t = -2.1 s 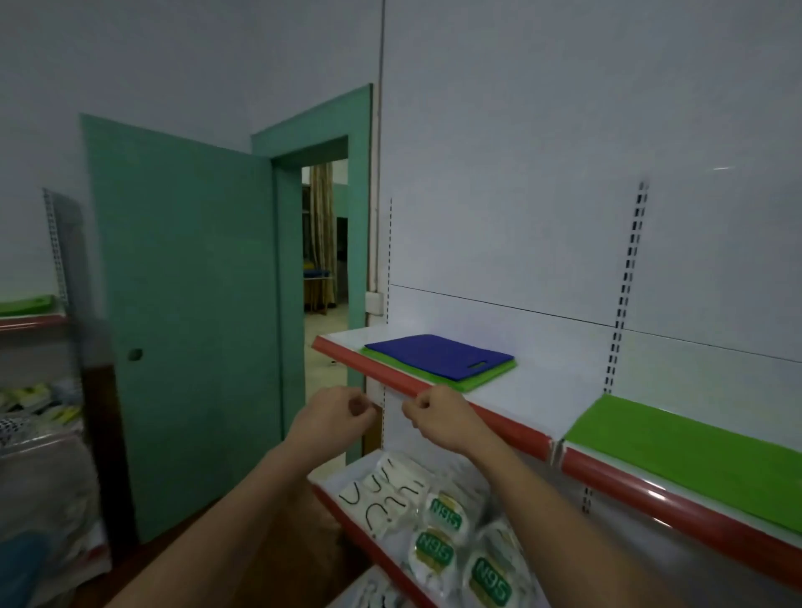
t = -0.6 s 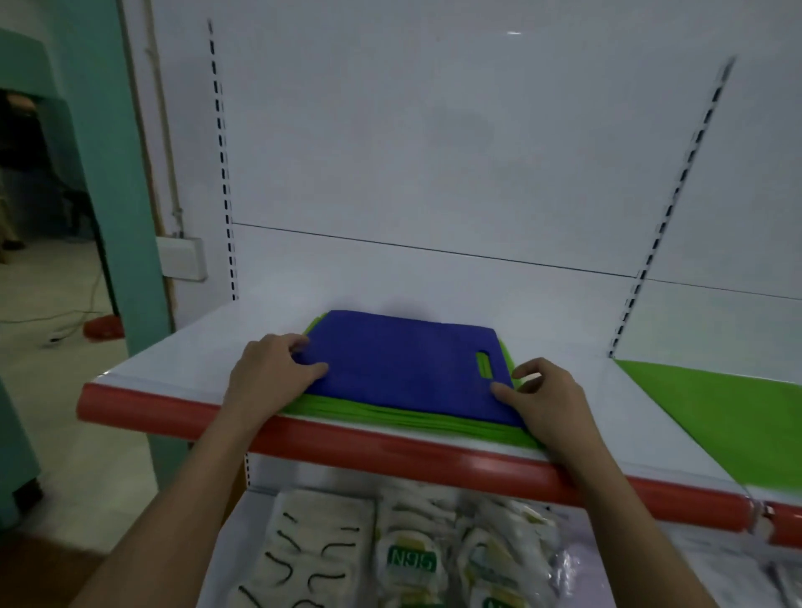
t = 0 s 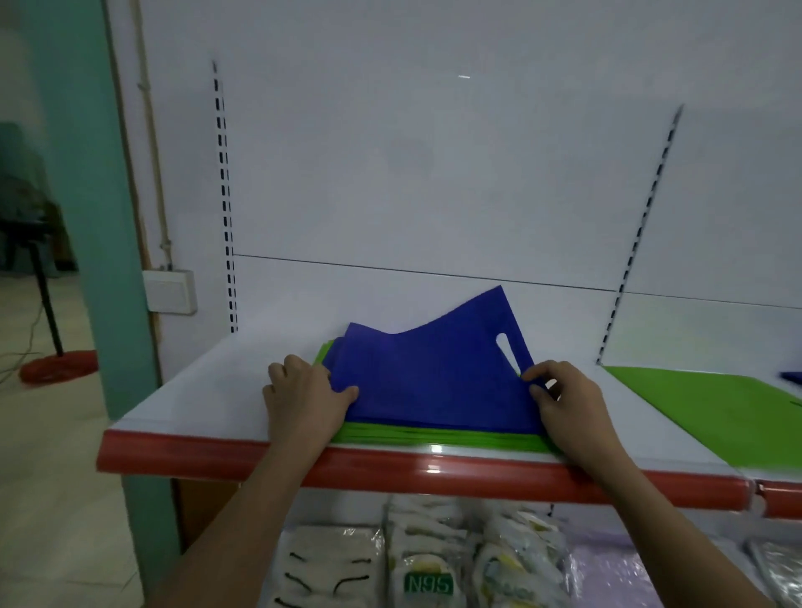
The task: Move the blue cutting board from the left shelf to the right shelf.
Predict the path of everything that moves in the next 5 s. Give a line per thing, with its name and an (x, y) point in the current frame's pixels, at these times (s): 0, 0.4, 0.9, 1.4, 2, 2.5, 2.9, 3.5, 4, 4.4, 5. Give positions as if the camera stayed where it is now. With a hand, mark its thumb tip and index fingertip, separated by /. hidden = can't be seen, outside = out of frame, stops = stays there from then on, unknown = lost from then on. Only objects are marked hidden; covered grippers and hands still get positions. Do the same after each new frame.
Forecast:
blue flat bag with cut-out handle: (432, 372) (483, 350) (704, 427) outside outside outside outside outside stops
left hand: (356, 384)/(323, 378) (390, 353)/(382, 304) (608, 420)/(593, 375) outside outside outside outside outside outside outside (405, 522)/(404, 519)
right hand: (540, 389)/(525, 382) (623, 368)/(597, 354) outside outside outside outside outside outside outside outside (430, 477)/(430, 475)

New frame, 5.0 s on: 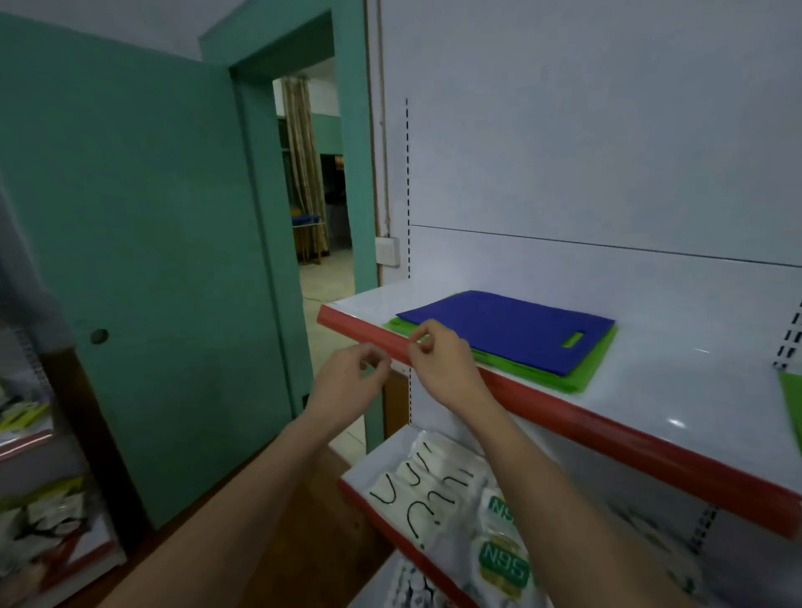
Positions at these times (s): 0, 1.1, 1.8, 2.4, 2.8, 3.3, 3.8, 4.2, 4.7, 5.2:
blue flat bag with cut-out handle: (508, 327) (511, 327) (516, 279) (788, 439) hidden hidden hidden hidden outside outside
left hand: (388, 359)/(394, 362) (447, 318)/(441, 303) (434, 281)/(435, 261) (587, 385)/(610, 337) outside unknown
right hand: (410, 343)/(410, 342) (595, 354)/(587, 341) (603, 316)/(580, 292) outside unknown

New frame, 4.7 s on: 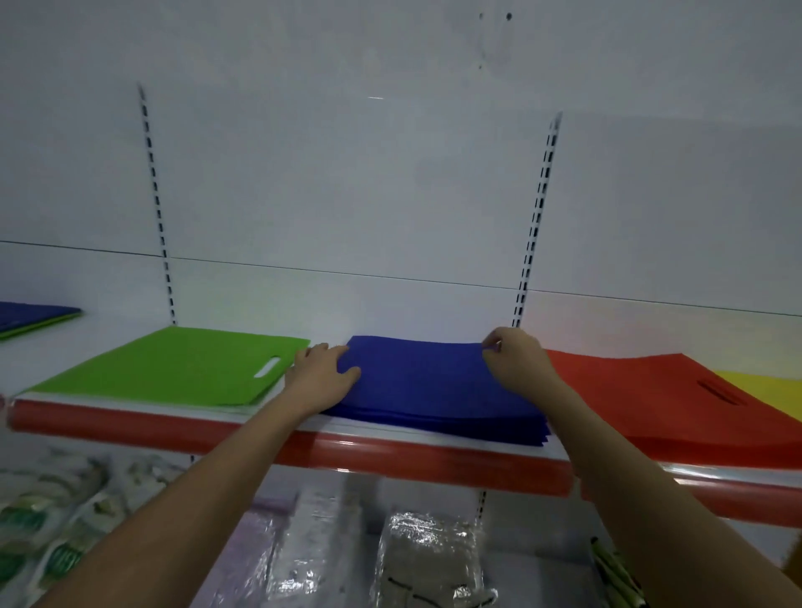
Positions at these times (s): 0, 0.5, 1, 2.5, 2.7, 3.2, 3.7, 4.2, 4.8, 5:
blue flat bag with cut-out handle: (28, 315) (28, 315) (28, 315) outside outside outside outside outside outside outside
left hand: (357, 366)/(345, 344) (70, 386)/(71, 391) outside outside outside outside outside outside outside outside
right hand: (492, 351)/(488, 350) (132, 377)/(146, 394) outside outside outside outside outside outside outside outside

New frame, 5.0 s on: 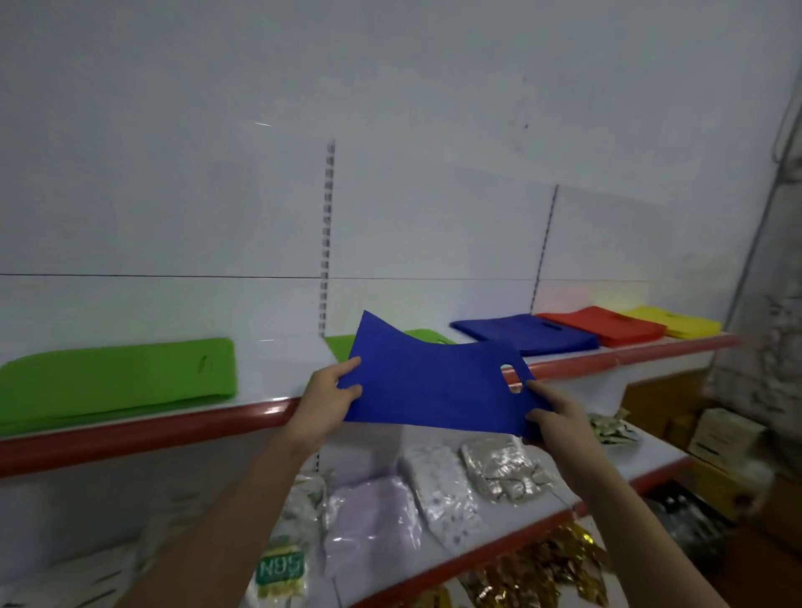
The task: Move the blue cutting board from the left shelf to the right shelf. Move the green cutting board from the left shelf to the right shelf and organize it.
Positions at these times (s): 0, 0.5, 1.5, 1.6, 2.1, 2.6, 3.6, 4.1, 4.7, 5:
blue flat bag with cut-out handle: (435, 381) (555, 377) (521, 336) (519, 336) (477, 332) stops
green flat bag with cut-out handle: (113, 377) (113, 377) (113, 377) (113, 377) (113, 377) (113, 377) (113, 377) (113, 377) (86, 377) (95, 376)
left hand: (357, 385)/(355, 356) (514, 404)/(484, 365) (522, 345)/(502, 340) (524, 343)/(515, 339) (515, 342)/(505, 341) (443, 436)/(423, 443) outside outside outside (6, 404)/outside
right hand: (532, 417)/(525, 384) (667, 408)/(660, 380) (589, 328)/(578, 327) (586, 331)/(578, 333) (530, 335)/(529, 345) (449, 420)/(448, 436) (34, 454)/(22, 469) (181, 364)/(172, 356) (195, 378)/(221, 361) (202, 374)/(223, 358)

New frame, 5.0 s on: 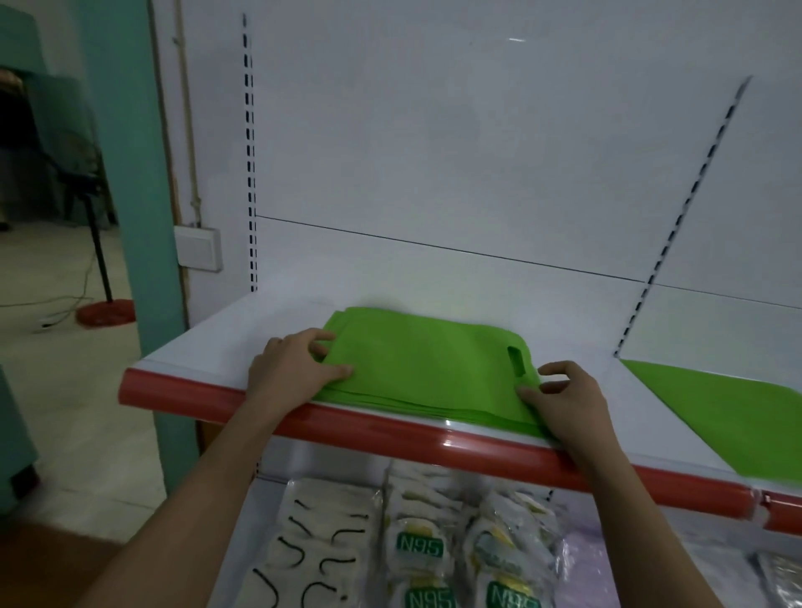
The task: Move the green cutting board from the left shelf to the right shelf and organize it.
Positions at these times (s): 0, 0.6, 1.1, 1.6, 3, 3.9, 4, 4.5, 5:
green flat bag with cut-out handle: (426, 361) (440, 337) (475, 333) (781, 469) outside (729, 419) (731, 418) (727, 410) (727, 410)
left hand: (353, 366)/(332, 334) (348, 345)/(337, 341) (366, 352)/(382, 312) (619, 453)/(627, 395) outside/(773, 410) (751, 449)/(689, 401) (757, 447)/(697, 397) outside outside
right hand: (517, 385)/(538, 370) (532, 357)/(550, 338) (586, 395)/(599, 346) outside outside outside outside outside outside

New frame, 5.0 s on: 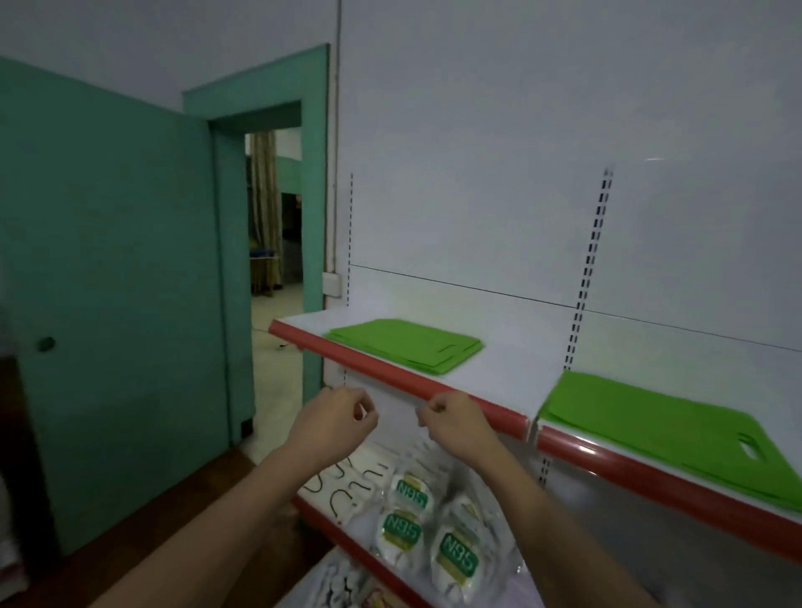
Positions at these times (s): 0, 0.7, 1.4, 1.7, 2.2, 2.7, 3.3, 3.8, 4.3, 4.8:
green flat bag with cut-out handle: (405, 342) (405, 342) (405, 342) (406, 343) (409, 340) (405, 310) (446, 329) (556, 405) (628, 414) (646, 421)
left hand: (378, 409)/(374, 413) (309, 365)/(310, 370) (361, 326)/(361, 322) (362, 331)/(358, 324) (365, 333)/(360, 329) (355, 311)/(361, 285) (380, 325)/(406, 309) (464, 404)/(475, 364) (547, 405)/(542, 371) (579, 414)/(562, 386)
right hand: (419, 409)/(432, 432) (348, 377)/(346, 385) (432, 354)/(455, 352) (441, 355)/(452, 348) (452, 357)/(450, 349) (442, 327)/(440, 310) (479, 362)/(506, 339) (644, 480)/(680, 444) (766, 482)/(792, 455) (764, 470)/(787, 459)

